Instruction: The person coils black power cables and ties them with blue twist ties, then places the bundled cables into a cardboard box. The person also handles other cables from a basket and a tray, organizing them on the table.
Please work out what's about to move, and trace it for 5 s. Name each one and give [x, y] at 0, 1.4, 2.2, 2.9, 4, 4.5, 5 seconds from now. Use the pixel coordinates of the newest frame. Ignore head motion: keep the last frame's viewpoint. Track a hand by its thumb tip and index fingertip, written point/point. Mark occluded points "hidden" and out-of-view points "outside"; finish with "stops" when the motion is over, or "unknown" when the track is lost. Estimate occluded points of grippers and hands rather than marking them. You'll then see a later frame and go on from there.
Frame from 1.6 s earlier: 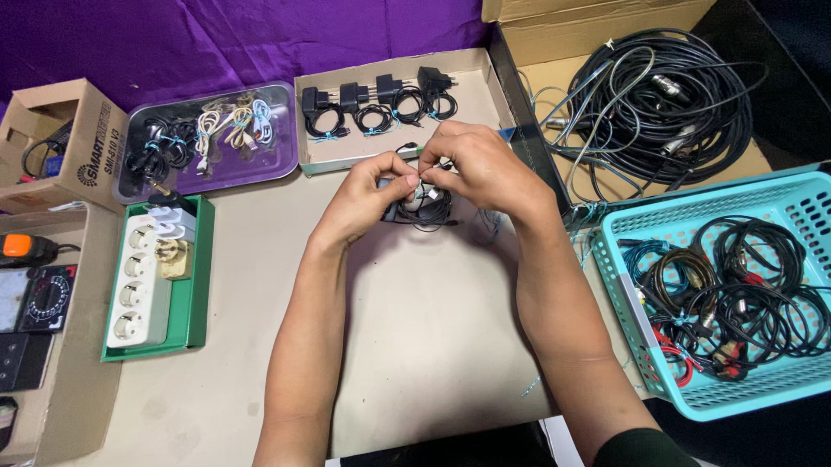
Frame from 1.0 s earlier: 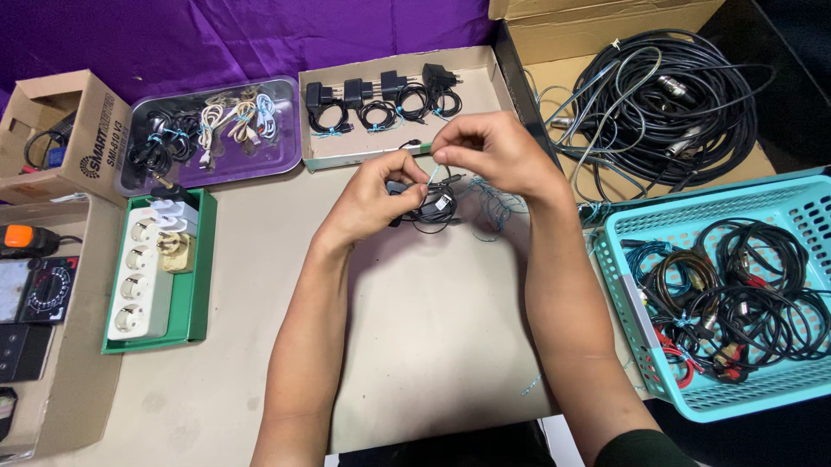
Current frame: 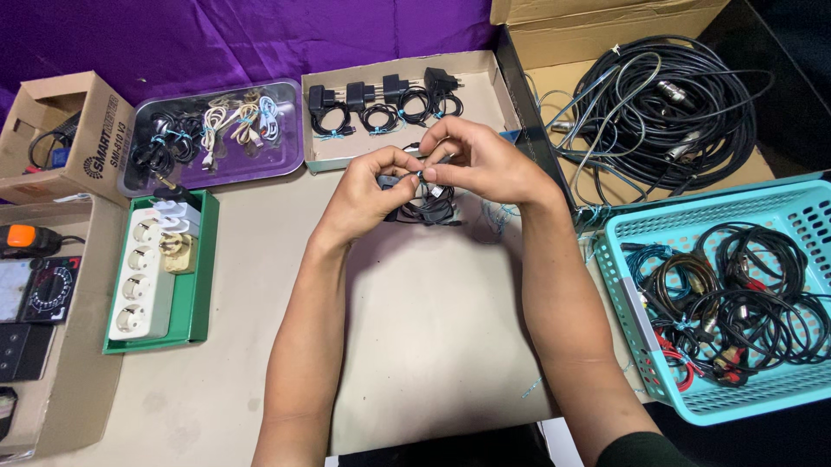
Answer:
black power adapter with coiled cable: [410, 183] [388, 163] [426, 195] [389, 163] [416, 192] [387, 166] [378, 162]
blue twist tie: [421, 174] [391, 160] [438, 176] [394, 153] [426, 173] [393, 155] [384, 151]
left hand: [416, 183]/[419, 175] [384, 161]/[385, 150] [425, 203]/[436, 164] [385, 163]/[392, 151] [413, 198]/[423, 169] [385, 166]/[391, 150] [379, 163]/[385, 145]
right hand: [427, 176]/[424, 154] [399, 182]/[405, 174] [434, 126]/[436, 126] [421, 156]/[420, 146] [426, 137]/[431, 137] [426, 149]/[429, 145] [387, 172]/[393, 161]

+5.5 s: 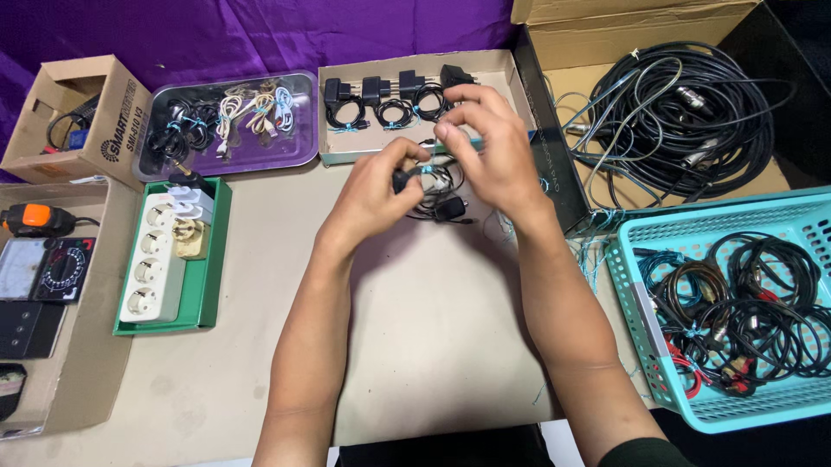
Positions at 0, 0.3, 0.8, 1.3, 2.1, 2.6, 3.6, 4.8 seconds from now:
black power adapter with coiled cable: [418, 180] [431, 191] [397, 158] [390, 155] [420, 177] [415, 168] [394, 153] [396, 150]
blue twist tie: [427, 166] [440, 175] [404, 146] [397, 146] [429, 161] [423, 155] [399, 141] [401, 138]
left hand: [417, 180]/[422, 154] [427, 195]/[445, 164] [395, 158]/[404, 138] [391, 155]/[398, 135] [412, 179]/[418, 146] [408, 168]/[423, 146] [387, 153]/[396, 133] [392, 152]/[401, 129]
right hand: [446, 130]/[447, 125] [443, 133]/[448, 130] [427, 157]/[426, 147] [404, 165]/[405, 153] [436, 134]/[437, 138] [450, 117]/[445, 118] [429, 144]/[427, 139] [419, 167]/[419, 146]

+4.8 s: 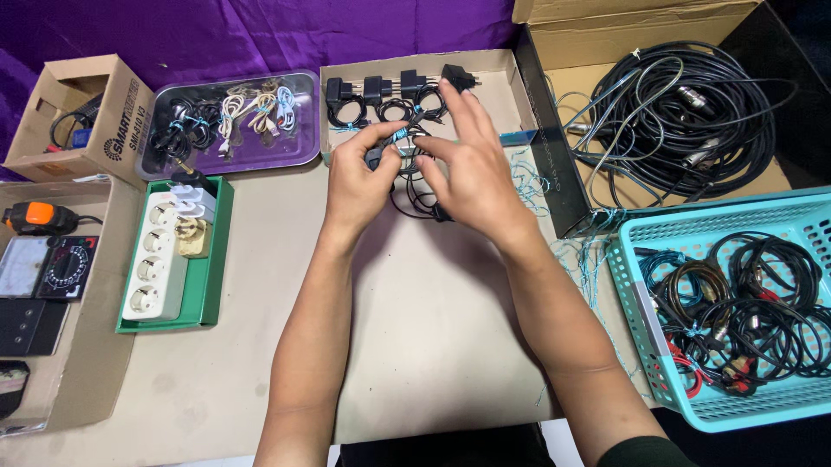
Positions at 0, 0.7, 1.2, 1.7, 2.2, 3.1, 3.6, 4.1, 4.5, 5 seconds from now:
black power adapter with coiled cable: [396, 147] [399, 155] [404, 160] [402, 166] [404, 165] [412, 170] [409, 167] [414, 171] stops
blue twist tie: [401, 135] [406, 146] [401, 151] [403, 156] [407, 154] [420, 150] stops
left hand: [392, 149]/[401, 126] [397, 156]/[408, 137] [389, 149]/[411, 144] [391, 153]/[410, 145] [394, 154]/[410, 146] [415, 157]/[413, 156] [408, 151]/[407, 153] [411, 160]/[413, 157] stops
right hand: [419, 164]/[419, 143] [423, 142]/[423, 133] [405, 170]/[409, 146] [409, 170]/[415, 156] [415, 161]/[421, 158] [430, 139]/[430, 156] [434, 150]/[424, 150] [424, 156]/[419, 146] [427, 145]/[422, 137] [425, 150]/[427, 143]

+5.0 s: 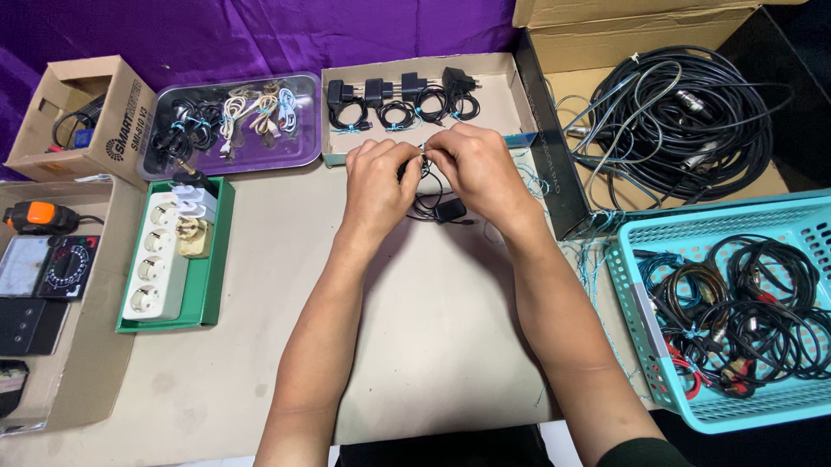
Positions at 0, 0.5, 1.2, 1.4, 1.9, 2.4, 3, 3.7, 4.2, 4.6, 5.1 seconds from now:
black power adapter with coiled cable: [421, 171] [419, 169] [417, 171] [414, 171] [409, 165] [427, 179] [428, 191] [431, 204] [431, 206] [424, 197] [417, 188]
blue twist tie: [423, 153] [424, 151] [422, 148] [420, 150] [414, 143] [421, 150] [416, 152] [412, 173] [406, 175] [405, 169] [406, 159]
left hand: [418, 159]/[419, 156] [426, 165]/[416, 147] [398, 138]/[395, 143] [384, 135]/[384, 137] [372, 134]/[377, 138] [410, 146]/[407, 155] [411, 155]/[422, 142] [406, 166]/[415, 166] [410, 172]/[416, 173] [402, 159]/[407, 163] [400, 149]/[398, 149]
right hand: [430, 153]/[432, 146] [433, 143]/[431, 152] [434, 138]/[438, 150] [430, 143]/[436, 152] [431, 141]/[435, 144] [450, 139]/[434, 141] [424, 162]/[429, 155] [420, 175]/[417, 166] [419, 177]/[416, 168] [417, 173]/[416, 165] [416, 166]/[420, 156]

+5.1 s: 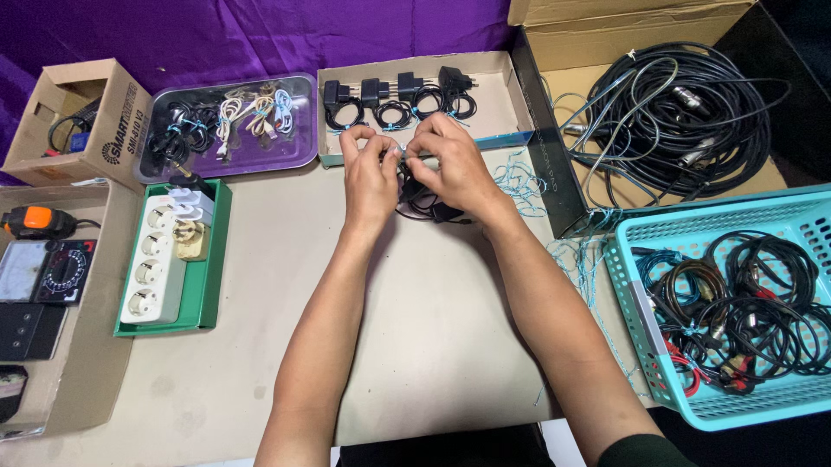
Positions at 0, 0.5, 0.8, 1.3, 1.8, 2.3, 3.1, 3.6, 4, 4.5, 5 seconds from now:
left hand: [395, 147]/[393, 147] [399, 155]/[398, 152] [405, 165]/[401, 156] [407, 164]/[403, 158] [400, 163]/[399, 159] [393, 157]/[391, 151] [405, 165]/[402, 158] stops

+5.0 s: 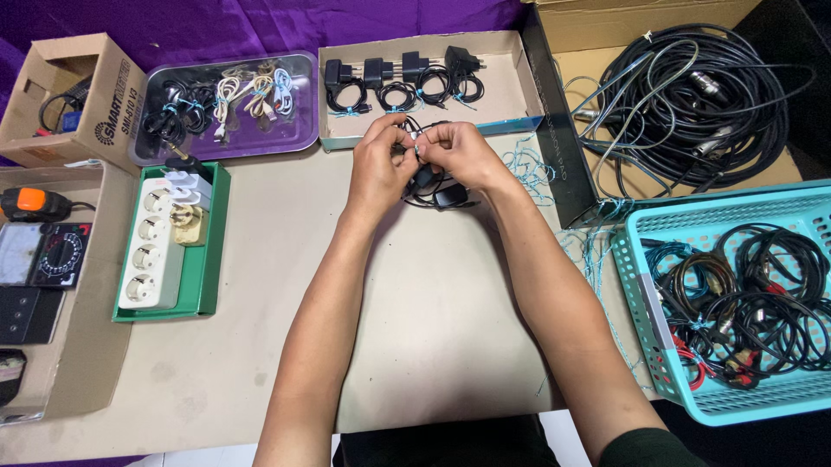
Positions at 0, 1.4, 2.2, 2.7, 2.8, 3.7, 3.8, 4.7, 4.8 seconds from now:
right hand: [419, 151]/[415, 153] [422, 145]/[429, 137] [421, 142]/[419, 145] [421, 133]/[424, 137] [421, 132]/[425, 136] [419, 130]/[415, 129] [420, 128]/[413, 112] [420, 152]/[426, 154] [421, 155]/[424, 154]

